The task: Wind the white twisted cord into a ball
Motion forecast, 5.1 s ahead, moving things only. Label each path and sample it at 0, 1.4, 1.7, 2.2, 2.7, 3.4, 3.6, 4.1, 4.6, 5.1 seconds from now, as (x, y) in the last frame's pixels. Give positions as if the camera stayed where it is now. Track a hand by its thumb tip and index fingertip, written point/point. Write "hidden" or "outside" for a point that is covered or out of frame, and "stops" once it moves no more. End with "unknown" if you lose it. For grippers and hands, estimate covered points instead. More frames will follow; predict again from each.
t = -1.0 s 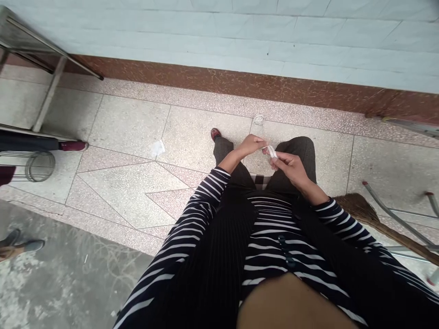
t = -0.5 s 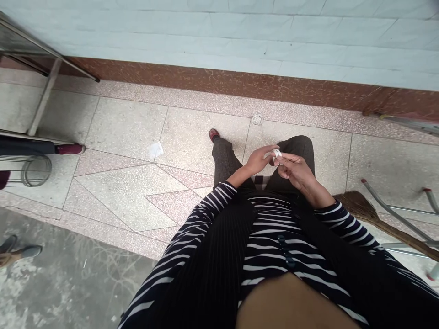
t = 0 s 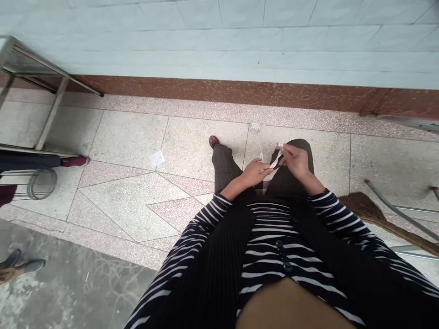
white twisted cord bundle: (279, 155) (271, 166) (277, 151) (274, 162) (265, 172) (269, 170) (273, 170) (281, 148) (279, 156) (282, 155)
small ball of white cord: (255, 126) (253, 130) (249, 133) (249, 134) (244, 137) stops
left hand: (273, 169)/(269, 175) (263, 163)/(266, 164) (266, 169)/(266, 171) (262, 163)/(264, 165) (264, 162)/(266, 166) (266, 165)/(264, 171) (264, 166)/(264, 169) (269, 157)/(267, 140) (263, 140)/(263, 150) (263, 153)/(262, 150)
right hand: (277, 148)/(274, 149) (282, 191)/(261, 162) (273, 176)/(269, 151) (278, 190)/(261, 160) (270, 194)/(259, 179) (272, 190)/(264, 175) (281, 192)/(264, 176) (280, 177)/(267, 143) (287, 180)/(267, 156) (280, 170)/(275, 162)

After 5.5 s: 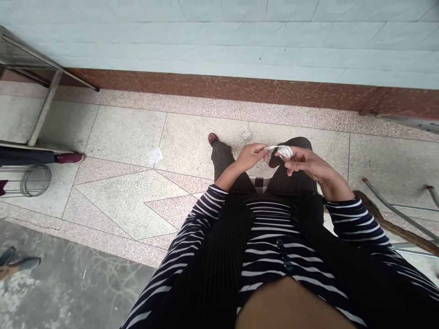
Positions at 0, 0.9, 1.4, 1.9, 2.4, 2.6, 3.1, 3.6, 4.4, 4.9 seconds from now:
white twisted cord bundle: (285, 152) (285, 159) (272, 149) (278, 143) (277, 150) (280, 153) (281, 139) (291, 131) (277, 161) (290, 133)
small ball of white cord: (246, 136) (246, 136) (246, 136) (246, 136) (246, 136) (246, 136) (246, 136) (245, 138) (235, 139) (228, 139)
left hand: (273, 150)/(269, 159) (257, 149)/(255, 158) (271, 162)/(264, 174) (281, 157)/(280, 146) (273, 143)/(270, 158) (270, 135)/(262, 147) (273, 154)/(269, 160) (270, 155)/(270, 158) (270, 147)/(273, 152) (272, 159)/(273, 161)
right hand: (282, 167)/(277, 159) (286, 172)/(276, 165) (273, 172)/(264, 150) (276, 154)/(272, 146) (271, 158)/(275, 159) (276, 158)/(273, 163) (274, 163)/(272, 139) (282, 161)/(277, 129) (272, 174)/(271, 166) (277, 163)/(277, 133)

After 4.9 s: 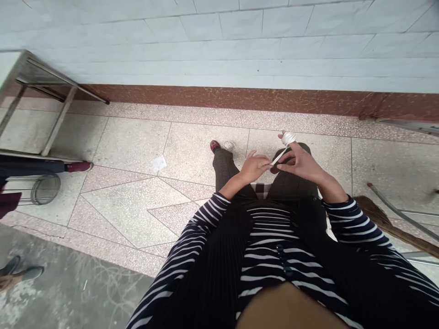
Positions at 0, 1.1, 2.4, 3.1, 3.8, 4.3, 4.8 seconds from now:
white twisted cord bundle: (288, 139) (282, 159) (284, 158) (281, 160) (281, 157) (283, 153) (281, 178)
left hand: (273, 164)/(273, 167) (280, 159)/(278, 155) (274, 163)/(270, 166) (274, 166)/(275, 170) (274, 174)/(270, 182) (277, 172)/(275, 178) (271, 164)/(272, 167)
right hand: (277, 168)/(276, 139) (280, 157)/(284, 158) (284, 157)/(286, 154) (271, 159)/(278, 157) (275, 158)/(284, 156) (283, 158)/(288, 156) (284, 179)/(283, 176)

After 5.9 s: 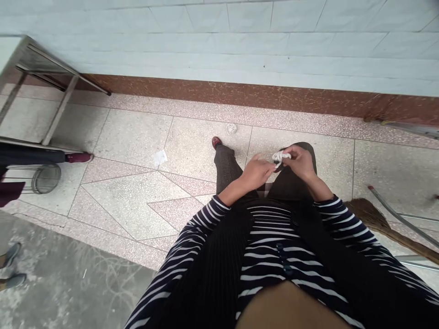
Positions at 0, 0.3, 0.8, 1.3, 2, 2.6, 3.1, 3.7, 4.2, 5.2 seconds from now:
white twisted cord bundle: (280, 157) (276, 164) (278, 152) (272, 165) (279, 152) (275, 164) (266, 176) (275, 166) (281, 153) (269, 170)
left hand: (275, 169)/(273, 173) (268, 155)/(271, 161) (271, 165)/(270, 170) (268, 159)/(271, 164) (264, 173)/(261, 179) (266, 162)/(267, 167) (266, 165)/(267, 168) (270, 172)/(269, 176) (273, 174)/(269, 183) (267, 164)/(265, 170)
right hand: (275, 160)/(283, 156) (276, 168)/(279, 164) (274, 153)/(284, 152) (272, 169)/(274, 158) (275, 156)/(280, 152) (273, 168)/(280, 163) (269, 181)/(272, 175) (272, 170)/(277, 164) (276, 157)/(285, 153) (269, 173)/(271, 168)

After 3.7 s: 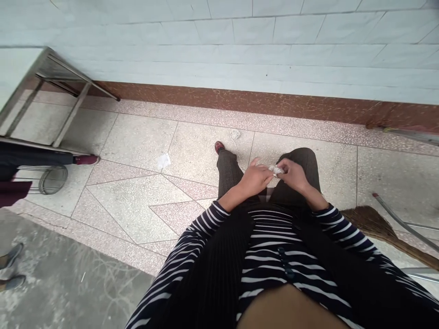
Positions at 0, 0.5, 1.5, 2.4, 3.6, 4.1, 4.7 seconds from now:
white twisted cord bundle: (276, 171) (282, 158) (270, 175) (270, 167) (281, 160) (273, 176) (272, 173)
left hand: (272, 176)/(271, 180) (275, 179)/(271, 187) (268, 169)/(267, 174) (267, 159)/(267, 166) (261, 182)/(259, 185) (269, 161)/(270, 166) (269, 178)/(268, 182)
right hand: (274, 174)/(279, 169) (278, 162)/(287, 158) (271, 177)/(273, 173) (269, 172)/(274, 168) (280, 166)/(283, 161) (272, 181)/(276, 175) (273, 176)/(276, 170)

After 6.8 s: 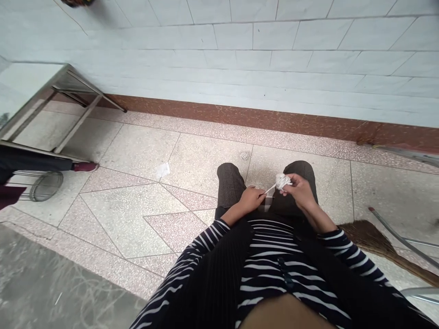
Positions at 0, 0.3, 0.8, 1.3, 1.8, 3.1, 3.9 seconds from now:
white twisted cord bundle: (283, 182) (275, 176) (277, 182) (268, 192) (283, 171) (279, 171) (283, 166)
left hand: (265, 196)/(264, 201) (265, 185)/(267, 187) (267, 179)/(269, 183) (267, 183)/(265, 186) (271, 187)/(269, 193) (274, 171)/(279, 161) (270, 188)/(269, 193)
right hand: (280, 184)/(281, 179) (275, 179)/(277, 174) (274, 183)/(279, 179) (271, 196)/(271, 190) (277, 172)/(285, 171) (276, 175)/(282, 169) (279, 169)/(286, 163)

